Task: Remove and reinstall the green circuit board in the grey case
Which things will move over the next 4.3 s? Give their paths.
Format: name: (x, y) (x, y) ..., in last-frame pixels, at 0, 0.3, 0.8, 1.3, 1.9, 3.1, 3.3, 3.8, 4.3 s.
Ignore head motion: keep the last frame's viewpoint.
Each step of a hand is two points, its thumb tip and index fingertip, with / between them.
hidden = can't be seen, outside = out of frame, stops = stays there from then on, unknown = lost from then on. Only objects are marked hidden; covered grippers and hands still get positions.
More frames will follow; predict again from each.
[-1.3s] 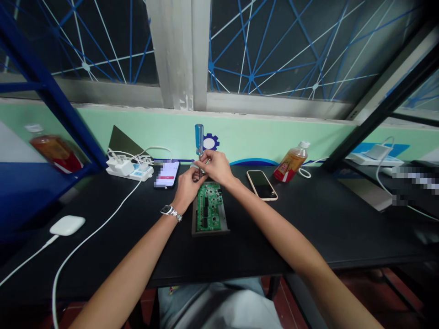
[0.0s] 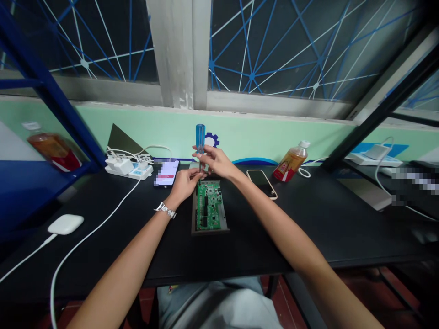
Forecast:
blue-handled screwdriver: (201, 152) (202, 152) (203, 152) (204, 153) (207, 153) (242, 163) (248, 171) (243, 175) (247, 174)
left hand: (205, 173)/(208, 175) (205, 173)/(208, 175) (206, 173)/(208, 167) (207, 176)/(211, 172) (209, 177)/(211, 176) (179, 190)/(181, 190) (179, 191)/(180, 191) (206, 176)/(205, 179) (209, 176)/(207, 180)
right hand: (195, 156)/(193, 153) (197, 155)/(200, 154) (198, 154)/(196, 153) (197, 155)/(206, 155) (200, 155)/(212, 157) (247, 155)/(242, 159) (245, 165)/(248, 168) (243, 171)/(246, 174) (248, 168)/(250, 173)

